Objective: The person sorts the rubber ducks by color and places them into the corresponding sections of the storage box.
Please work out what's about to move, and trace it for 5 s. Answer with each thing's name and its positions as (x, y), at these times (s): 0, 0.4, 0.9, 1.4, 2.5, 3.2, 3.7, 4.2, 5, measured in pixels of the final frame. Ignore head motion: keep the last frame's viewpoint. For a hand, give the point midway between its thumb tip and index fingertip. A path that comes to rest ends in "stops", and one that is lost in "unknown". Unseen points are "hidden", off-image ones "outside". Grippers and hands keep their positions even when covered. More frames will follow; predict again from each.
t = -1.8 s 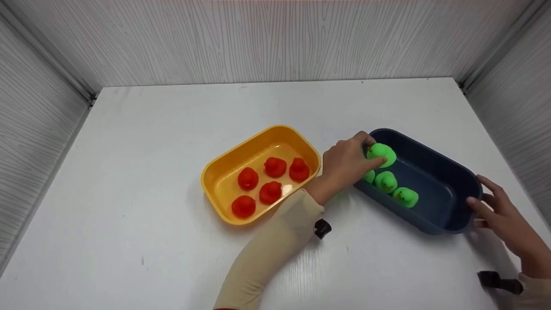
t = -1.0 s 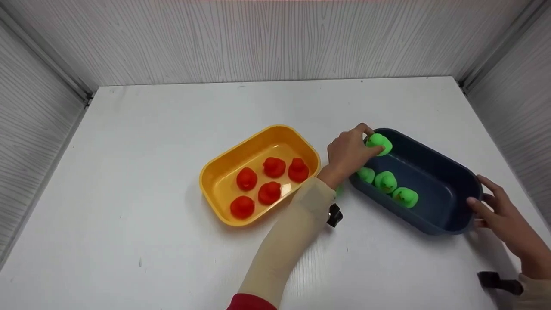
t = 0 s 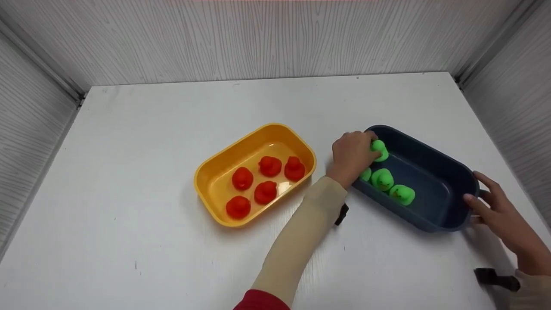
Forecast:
left hand: (375, 142) (376, 143) (382, 136) (378, 141) (342, 157) (334, 170) (330, 179) (318, 177) (328, 183)

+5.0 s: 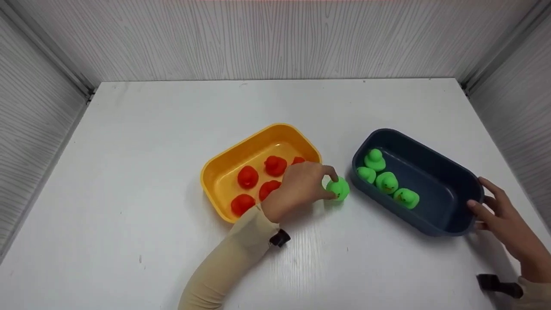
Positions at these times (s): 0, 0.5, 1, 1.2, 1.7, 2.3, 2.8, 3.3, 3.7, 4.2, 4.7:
green rubber duck: (337, 189) (350, 181) (370, 171) (379, 169) (411, 174) (437, 185) (432, 193) (442, 204) (441, 205) (434, 209) (434, 209)
left hand: (333, 185) (342, 178) (360, 168) (370, 167) (400, 172) (428, 181) (428, 188) (440, 199) (439, 201) (443, 194) (431, 181)

